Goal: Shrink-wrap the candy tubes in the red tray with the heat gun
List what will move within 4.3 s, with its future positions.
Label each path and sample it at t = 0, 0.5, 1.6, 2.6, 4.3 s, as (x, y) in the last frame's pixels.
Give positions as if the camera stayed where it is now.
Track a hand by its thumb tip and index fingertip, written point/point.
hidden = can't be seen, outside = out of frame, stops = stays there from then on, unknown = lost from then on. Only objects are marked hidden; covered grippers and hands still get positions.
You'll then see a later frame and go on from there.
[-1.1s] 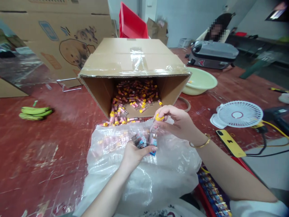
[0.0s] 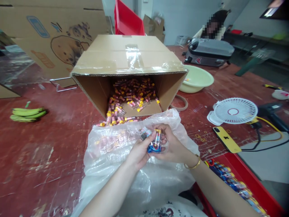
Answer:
stack of blue printed shrink sleeves: (148, 140) (149, 139) hidden (130, 144) (143, 140)
pink candy tube with yellow cap: (157, 139) (160, 141) outside hidden hidden
pink candy tube with yellow cap: (130, 119) (130, 119) (130, 119) hidden (154, 138)
left hand: (158, 131)/(161, 133) (164, 140)/(161, 136) unknown
right hand: (154, 155)/(156, 131) (157, 153)/(159, 133) outside unknown

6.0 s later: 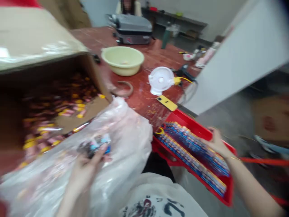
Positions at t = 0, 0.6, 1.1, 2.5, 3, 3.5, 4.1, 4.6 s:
stack of blue printed shrink sleeves: (96, 146) (27, 190) (51, 175) (73, 161) (83, 156) (93, 152) (59, 167) (63, 160)
pink candy tube with yellow cap: (81, 127) (82, 132) (48, 142) (133, 123) (209, 150) hidden hidden hidden
pink candy tube with yellow cap: hidden hidden hidden hidden hidden hidden (79, 117) (46, 140)
left hand: (108, 147)/(104, 150) (42, 175)/(55, 169) (60, 167)/(62, 164) (81, 148)/(88, 144) unknown
right hand: (197, 138)/(204, 129) (75, 136)/(71, 134) (35, 148)/(30, 139) (131, 138)/(132, 117) (207, 155)/(212, 148) (186, 140)/(191, 126) (73, 123)/(70, 120) (53, 142)/(43, 131)

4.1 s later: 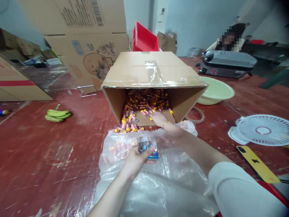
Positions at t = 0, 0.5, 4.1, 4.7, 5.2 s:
stack of blue printed shrink sleeves: (148, 149) (151, 146) (140, 149) (150, 149) (149, 150)
pink candy tube with yellow cap: (153, 117) (162, 130) hidden hidden hidden
pink candy tube with yellow cap: hidden hidden (137, 116) (159, 132) (161, 133)
left hand: (157, 146)/(156, 146) (165, 150)/(159, 151) (148, 146)/(147, 149) (165, 154)/(157, 154) (163, 156)/(154, 154)
right hand: (148, 119)/(147, 115) (164, 133)/(164, 124) (133, 115)/(137, 113) (160, 138)/(162, 129) (160, 137)/(164, 129)

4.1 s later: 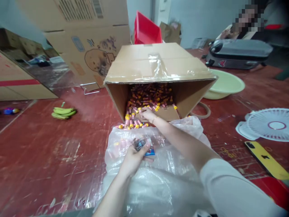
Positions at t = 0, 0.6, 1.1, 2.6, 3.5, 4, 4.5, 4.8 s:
stack of blue printed shrink sleeves: (144, 146) (154, 145) (154, 147) (160, 143) (158, 141) (164, 143) (170, 146) (151, 147)
pink candy tube with yellow cap: (140, 113) (164, 128) (166, 129) (171, 146) (271, 171) hidden hidden hidden
left hand: (153, 142)/(152, 146) (170, 151)/(161, 151) (168, 152)/(159, 151) (177, 144)/(173, 142) (172, 140)/(167, 135) unknown
right hand: (136, 112)/(140, 110) (165, 135)/(167, 125) (165, 133)/(169, 125) (164, 161)/(169, 140) (247, 174)/(276, 165) unknown

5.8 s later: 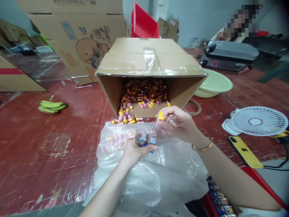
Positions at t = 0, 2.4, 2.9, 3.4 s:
stack of blue printed shrink sleeves: (146, 141) hidden (152, 144) (134, 141)
pink candy tube with yellow cap: (158, 122) outside hidden hidden
right hand: (161, 124)/(163, 117) outside (204, 152)/(202, 143) (136, 121)/(136, 119)

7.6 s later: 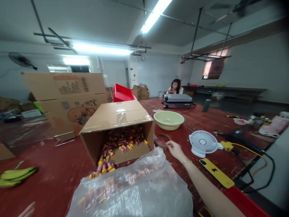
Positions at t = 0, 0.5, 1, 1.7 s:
pair of pink candy tubes with yellow caps: hidden (158, 146) (164, 147) hidden
right hand: (164, 144)/(165, 145) (158, 151)/(159, 148) (162, 152)/(161, 151) (107, 166)/(111, 163)

